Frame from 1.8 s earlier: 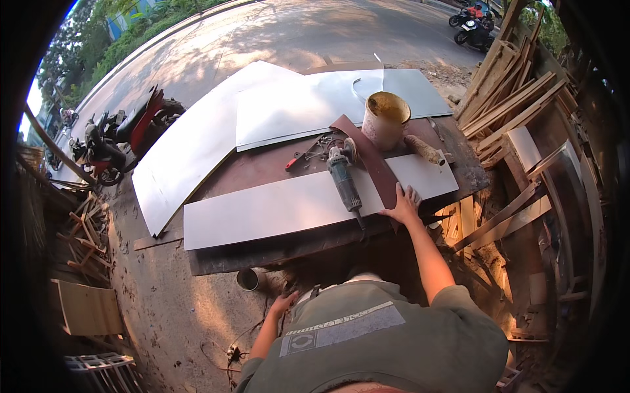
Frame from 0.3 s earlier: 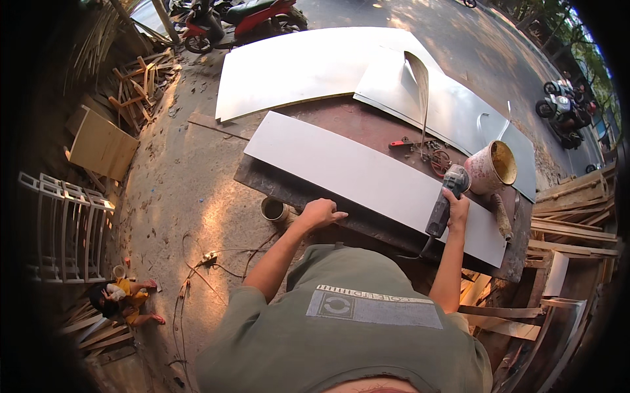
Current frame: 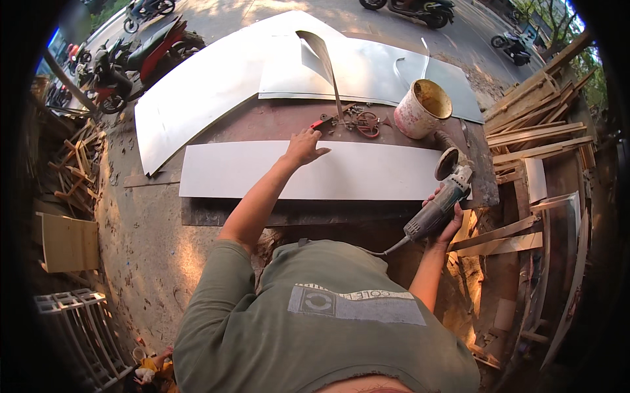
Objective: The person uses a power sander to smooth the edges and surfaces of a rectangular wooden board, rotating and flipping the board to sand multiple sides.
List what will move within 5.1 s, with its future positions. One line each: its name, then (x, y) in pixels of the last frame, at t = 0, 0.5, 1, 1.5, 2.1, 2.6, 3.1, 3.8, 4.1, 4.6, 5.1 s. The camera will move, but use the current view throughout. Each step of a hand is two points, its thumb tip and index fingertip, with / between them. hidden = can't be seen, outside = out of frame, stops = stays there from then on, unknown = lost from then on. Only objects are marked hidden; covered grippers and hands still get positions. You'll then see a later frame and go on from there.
angle grinder with sanding disc: (440, 203) (446, 287) (463, 273) (474, 250) (452, 255) (399, 223) (294, 214) (298, 216) (372, 219) (374, 224) (250, 216)
long white-faced wooden board: (317, 170) (341, 170) (349, 195) (343, 194) (339, 192) (345, 183) (346, 178) (354, 179) (348, 178) (347, 178) (360, 173)
left hand: (328, 151)/(318, 137) (325, 153)/(311, 141) (319, 201)/(316, 191) (317, 196)/(315, 186) (283, 194)/(277, 179) (222, 190)/(203, 170) (223, 190)/(206, 177) (222, 188)/(204, 179) (220, 189)/(203, 178) (203, 189)/(199, 175) (209, 187)/(208, 180)
right hand: (459, 202)/(444, 185) (467, 294)/(460, 277) (484, 277)/(475, 257) (497, 256)/(485, 235) (483, 262)/(464, 237) (395, 210)/(404, 201) (274, 203)/(299, 184) (277, 209)/(300, 186) (360, 205)/(375, 193) (365, 209)/(379, 199) (232, 210)/(255, 188)

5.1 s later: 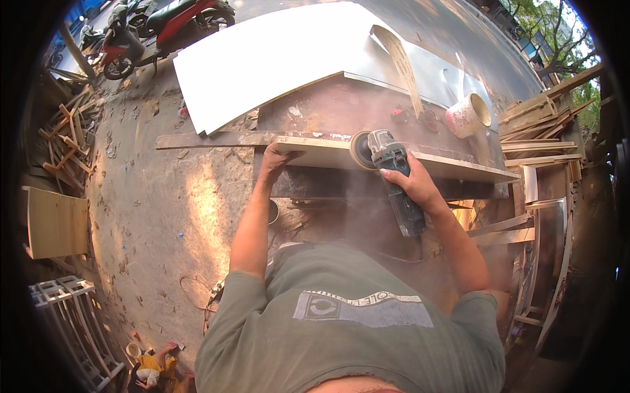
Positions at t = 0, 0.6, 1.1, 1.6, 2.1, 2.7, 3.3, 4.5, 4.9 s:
angle grinder with sanding disc: (396, 180) (325, 167) (312, 169) (381, 182) (432, 193) (398, 179) (471, 189) (475, 187) (511, 192)
long white-faced wooden board: (404, 161) (391, 160) (392, 159) (401, 158) (398, 159) (415, 170) (414, 165) (430, 167) (430, 159)
left hand: (302, 153)/(300, 145) (304, 151)/(300, 135) (301, 150)/(298, 134) (300, 153)/(298, 145) (292, 143)/(287, 139) (285, 138)/(283, 141) (279, 135)/(278, 135) (351, 155)/(342, 142) (344, 149)/(336, 141)
right hand: (384, 173)/(391, 156) (307, 165)/(321, 143) (295, 168)/(314, 145) (366, 175)/(379, 162) (426, 181)/(431, 175) (389, 178)/(405, 163) (469, 180)/(472, 178) (475, 179)/(477, 173) (512, 177)/(509, 180)

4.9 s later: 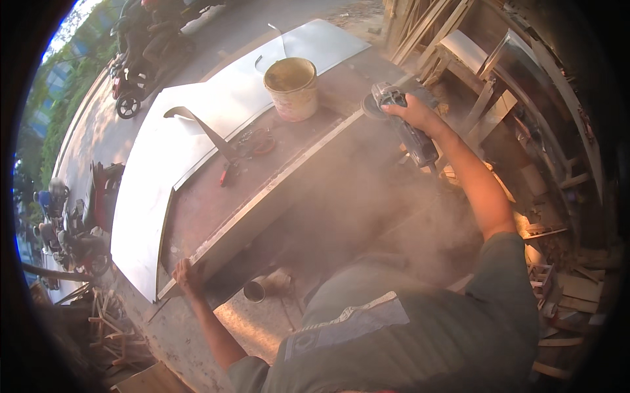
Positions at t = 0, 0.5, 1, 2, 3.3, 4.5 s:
angle grinder with sanding disc: (406, 124) (325, 186) (353, 162) (412, 118) (418, 109) (270, 218)
long white-faced wooden board: (295, 175) (288, 194) (298, 182) (301, 167) (279, 189) (284, 185)
right hand: (381, 112)/(394, 108) (302, 190)/(316, 164) (331, 164)/(343, 137) (393, 106)/(405, 99) (400, 97)/(404, 96) (250, 228)/(265, 198)

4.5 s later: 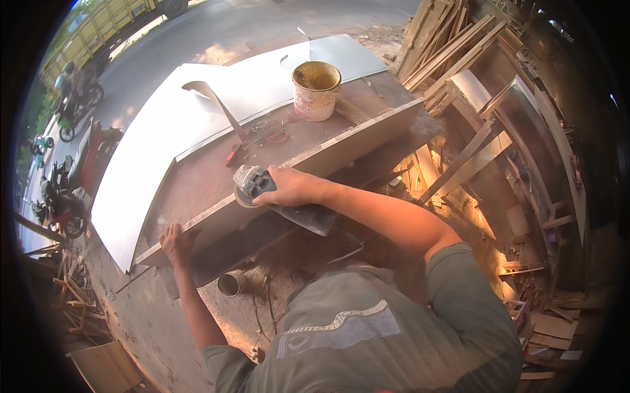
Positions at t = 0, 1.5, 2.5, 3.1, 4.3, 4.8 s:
angle grinder with sanding disc: (281, 197) (427, 125) (256, 215) (387, 155) (469, 147) (475, 131)
long white-faced wooden board: (290, 176) (288, 178) (260, 200) (286, 181) (358, 144) (404, 125)
left hand: (198, 230)/(181, 233) (195, 238)/(178, 239) (204, 231)/(188, 232) (202, 232)/(185, 233) (384, 124)/(375, 116) (422, 112)/(412, 111)
right hand: (261, 202)/(277, 179) (416, 109)/(417, 113) (235, 221)/(250, 196) (368, 144)/(371, 140) (473, 135)/(462, 140) (476, 119)/(467, 124)

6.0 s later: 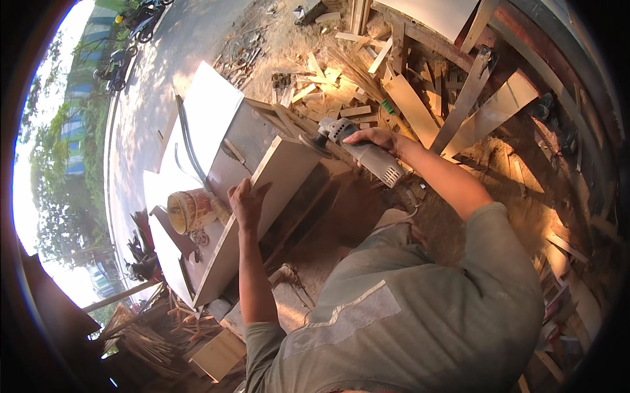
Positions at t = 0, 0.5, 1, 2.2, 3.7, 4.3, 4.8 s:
angle grinder with sanding disc: (361, 149) (352, 147) (379, 164) (360, 183) (394, 146) (368, 112) (399, 122)
long white-faced wooden board: (251, 218) (254, 210) (254, 213) (241, 226) (277, 243) (271, 246) (257, 256)
left hand: (268, 185)/(252, 186) (267, 185)/(251, 185) (267, 183)/(252, 187) (271, 173)/(254, 180) (322, 223)/(316, 208) (318, 225)/(314, 208) (297, 204)/(296, 190)
right hand: (347, 138)/(347, 148) (337, 138)/(340, 151) (366, 153)/(365, 163) (360, 168)/(355, 173) (396, 163)/(368, 144) (357, 116)/(356, 115) (387, 116)/(387, 119)

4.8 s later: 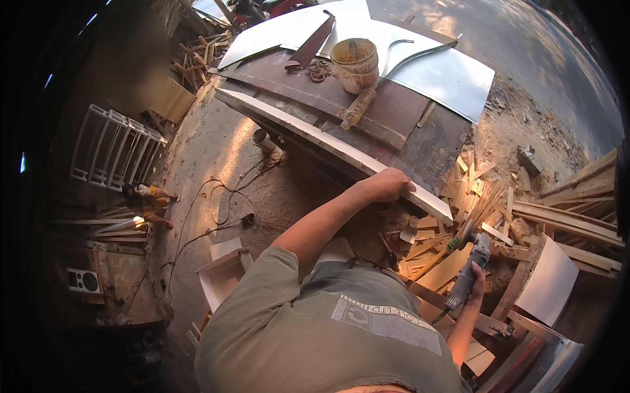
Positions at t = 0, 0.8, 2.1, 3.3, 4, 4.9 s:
angle grinder with sanding disc: (469, 272) (415, 311) (365, 259) (239, 144) (241, 151) (230, 137)
long white-faced wooden board: (335, 152) (307, 139) (326, 145) (286, 123) (285, 124) (294, 129)
left hand: (399, 193)/(410, 190) (310, 149)/(331, 150) (299, 134)/(302, 116) (261, 101)/(270, 98) stops
right hand: (474, 263)/(469, 261) (435, 311)/(431, 299) (364, 249)/(381, 251) (233, 143)/(247, 139) (236, 145)/(251, 146) (224, 141)/(237, 130)

